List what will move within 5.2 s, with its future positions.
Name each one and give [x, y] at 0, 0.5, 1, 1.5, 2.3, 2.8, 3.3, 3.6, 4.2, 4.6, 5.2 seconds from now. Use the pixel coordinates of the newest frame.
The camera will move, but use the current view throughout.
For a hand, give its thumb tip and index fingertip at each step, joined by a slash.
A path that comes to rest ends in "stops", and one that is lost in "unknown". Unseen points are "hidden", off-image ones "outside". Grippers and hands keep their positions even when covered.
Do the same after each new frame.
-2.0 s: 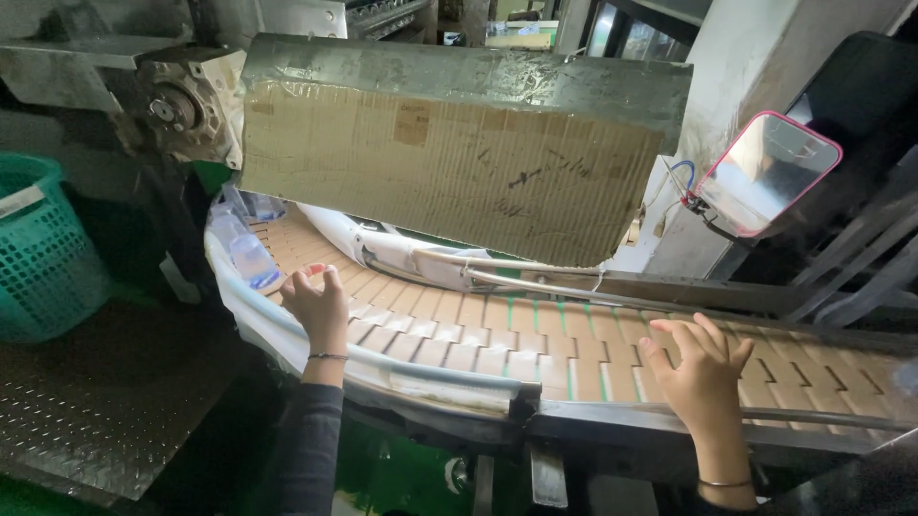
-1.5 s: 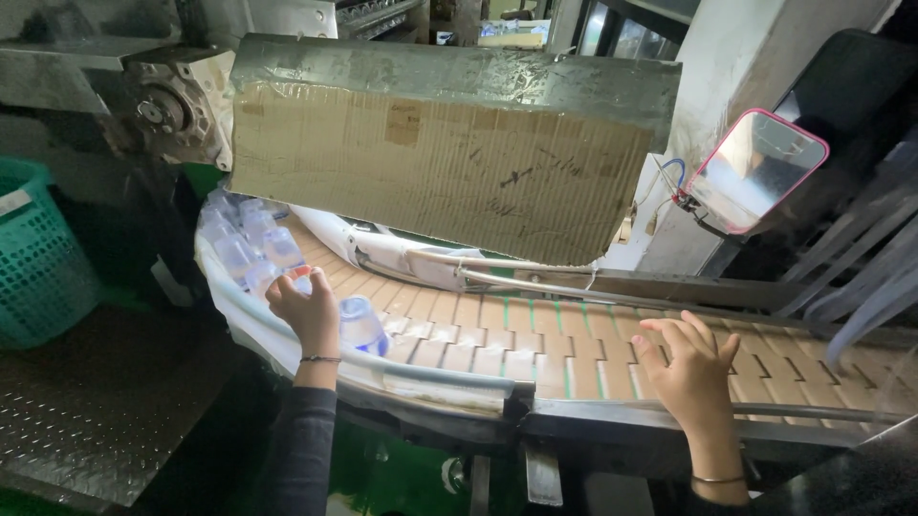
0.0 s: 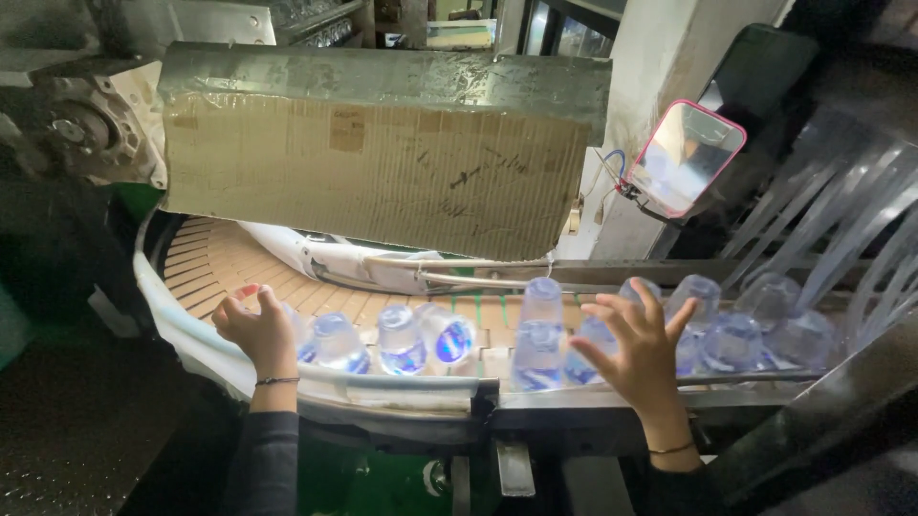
clear water cup with blue lid: [448, 337] [646, 311] [567, 326] [658, 305] hidden hidden hidden hidden hidden hidden hidden
clear water cup with blue lid: hidden hidden hidden hidden hidden hidden [362, 284] [287, 290] [340, 330] [510, 338] [510, 338]
clear water cup with blue lid: hidden hidden hidden hidden hidden hidden [412, 337] [412, 337] [734, 274] [568, 326] hidden
left hand: [260, 293]/[253, 295] [269, 295]/[260, 296] [266, 297]/[259, 298] [280, 302]/[255, 287] [329, 298]/[332, 282] [294, 351]/[296, 322] [386, 307]/[379, 266] [256, 268]/[289, 276] [357, 330]/[329, 302] [428, 352]/[416, 315] [323, 317]/[300, 307]
right hand: [575, 336]/[592, 307] [640, 306]/[649, 271] [565, 322]/[582, 292] [567, 322]/[572, 309] [549, 333]/[553, 306] [580, 309]/[585, 309] [571, 305]/[574, 300] [514, 294]/[510, 285] [698, 274]/[736, 233] [569, 309]/[572, 290] [583, 307]/[584, 302]

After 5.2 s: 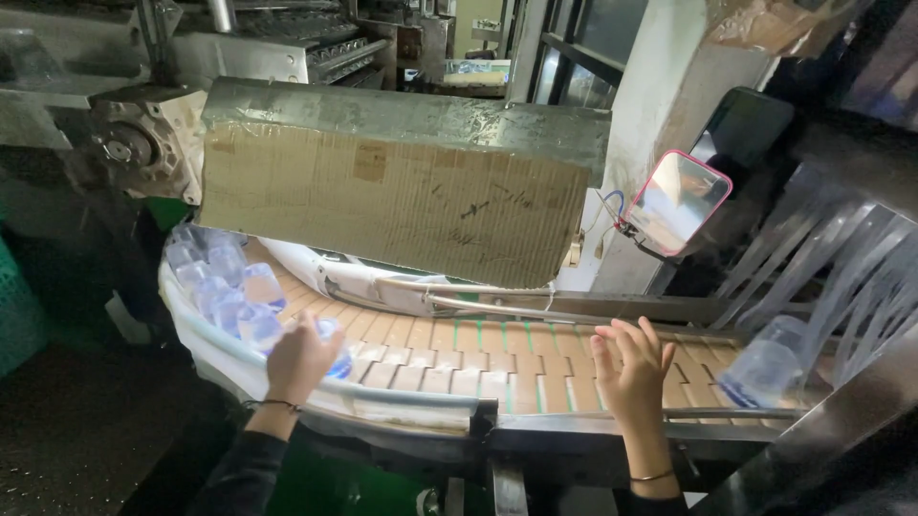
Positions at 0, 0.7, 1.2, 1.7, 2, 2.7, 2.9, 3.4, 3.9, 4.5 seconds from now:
clear water cup with blue lid: hidden hidden hidden [514, 382] [629, 358] [556, 340] [593, 324] [593, 324] hidden hidden
clear water cup with blue lid: hidden hidden hidden [403, 334] [468, 335] [445, 348] [501, 366] [501, 366] hidden hidden
left hand: [339, 335]/[317, 324] [368, 354]/[367, 341] [237, 319]/[222, 312] [445, 368]/[426, 345] [463, 317]/[455, 307] [461, 339]/[445, 329] [499, 367]/[485, 352] [301, 321]/[290, 311] [350, 321]/[352, 316] [324, 303]/[319, 300]
right hand: [596, 342]/[597, 337] [612, 342]/[604, 342] [612, 338]/[607, 344] [530, 387]/[538, 351] [622, 375]/[625, 339] [555, 351]/[561, 325] [528, 389]/[532, 340] [580, 348]/[581, 341] [587, 341]/[587, 341] [605, 339]/[601, 345]

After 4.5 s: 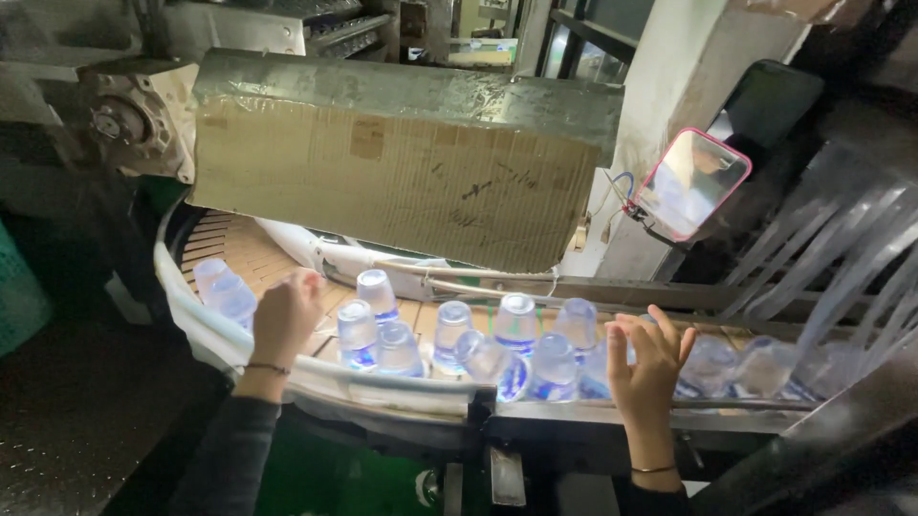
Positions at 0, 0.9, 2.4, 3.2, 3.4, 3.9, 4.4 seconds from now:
clear water cup with blue lid: hidden hidden hidden hidden [218, 297] [389, 353] [452, 345]
clear water cup with blue lid: hidden hidden hidden hidden [257, 317] [257, 317] [585, 346]
left hand: [322, 290]/[318, 286] [424, 305]/[414, 257] [426, 340]/[431, 325] [433, 347]/[435, 349] [389, 334]/[393, 317] [416, 355]/[403, 320] [467, 333]/[444, 282]
right hand: [614, 329]/[609, 335] [549, 363]/[562, 320] [486, 348]/[484, 332] [463, 368]/[456, 349] [515, 365]/[516, 361] [560, 355]/[579, 328] [577, 331]/[598, 309]

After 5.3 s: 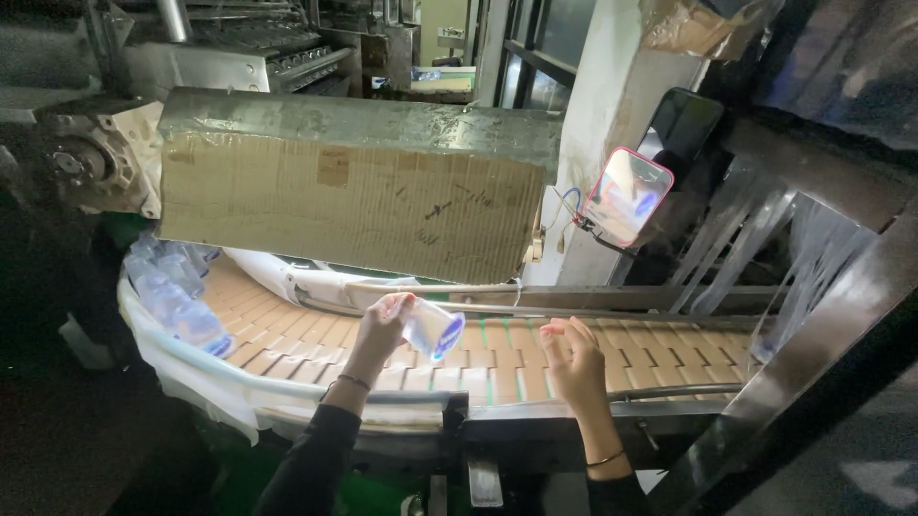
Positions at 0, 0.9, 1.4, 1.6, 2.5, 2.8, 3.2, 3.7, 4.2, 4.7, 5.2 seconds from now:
clear water cup with blue lid: [430, 328] [660, 344] hidden hidden hidden hidden hidden hidden hidden hidden hidden
clear water cup with blue lid: hidden hidden [460, 375] [571, 362] [484, 343] [576, 324] [576, 324] hidden hidden hidden hidden
left hand: [416, 298]/[417, 301] [307, 353]/[298, 342] [259, 322]/[248, 315] [268, 325]/[248, 321] [268, 321]/[262, 320] [283, 315]/[278, 315] [252, 327]/[234, 319] [361, 331]/[360, 320] [267, 318]/[258, 311] [290, 313]/[274, 307] [290, 317]/[276, 313]
right hand: [544, 332]/[542, 333] [554, 327]/[554, 329] [477, 369]/[479, 336] [558, 360]/[565, 328] [475, 352]/[474, 321] [510, 342]/[516, 328] [505, 340]/[510, 331] [508, 333]/[513, 329] [498, 332]/[514, 319] [606, 331]/[617, 306] [569, 348]/[574, 325]

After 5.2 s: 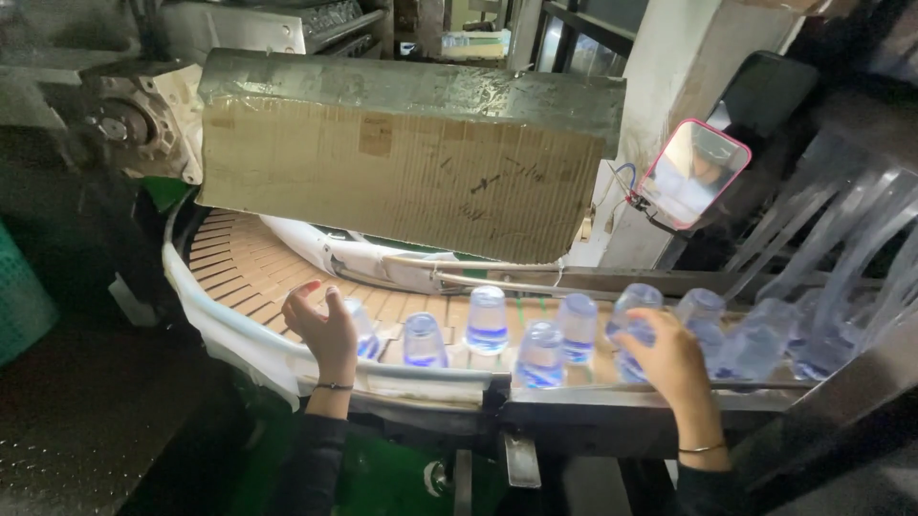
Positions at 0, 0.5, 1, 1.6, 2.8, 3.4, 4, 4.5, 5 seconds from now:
clear water cup with blue lid: [635, 344] [618, 314] [641, 332] hidden hidden hidden hidden hidden hidden
clear water cup with blue lid: hidden hidden hidden hidden [249, 287] [249, 287] [706, 260] [580, 321] [755, 316]
left hand: [331, 293]/[317, 288] [331, 297]/[321, 293] [346, 294]/[336, 289] [282, 300]/[254, 288] [318, 283]/[302, 281] [315, 283]/[303, 281] [312, 284]/[302, 282] [312, 284]/[303, 281] [322, 303]/[302, 314]
right hand: [615, 338]/[622, 314] [590, 308]/[615, 281] [541, 326]/[549, 310] [542, 314]/[548, 308] [541, 327]/[560, 302] [482, 316]/[477, 307] [686, 262]/[710, 248] [577, 317]/[585, 301] [577, 312]/[580, 308]

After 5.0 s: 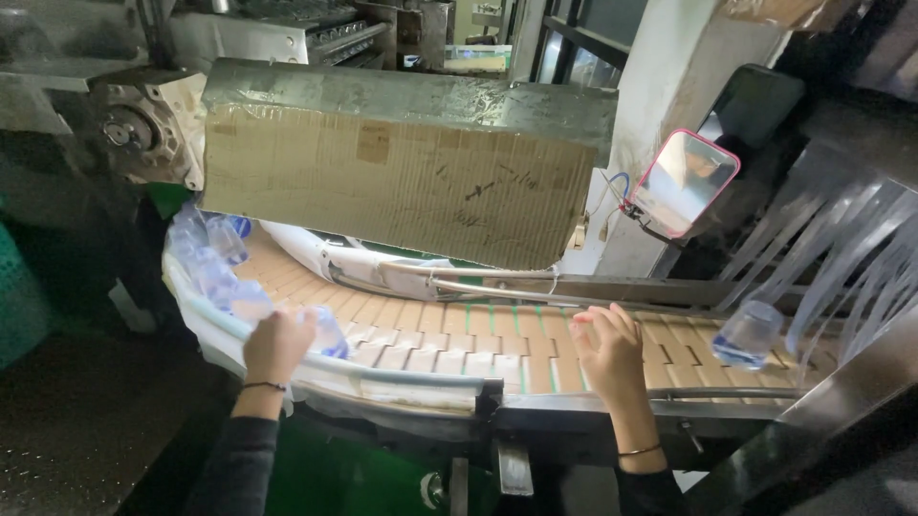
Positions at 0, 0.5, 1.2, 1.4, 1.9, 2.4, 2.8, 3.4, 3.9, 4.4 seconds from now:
clear water cup with blue lid: hidden hidden [443, 304] [513, 314] [697, 295] [611, 329] [588, 315] [783, 327] hidden hidden
left hand: [317, 315]/[298, 325] [329, 304]/[324, 292] [275, 303]/[260, 302] [277, 305]/[265, 303] [288, 302]/[276, 302] [289, 300]/[277, 299] [292, 300]/[284, 297] [338, 320]/[329, 305] [294, 310]/[278, 305] [299, 294]/[292, 293]
right hand: [571, 327]/[575, 323] [580, 317]/[582, 317] [513, 319]/[517, 309] [506, 305]/[524, 309] [686, 306]/[722, 295] [633, 298]/[633, 285] [576, 335]/[591, 312] [568, 328]/[579, 321] [589, 316]/[591, 308] [609, 315]/[604, 325]

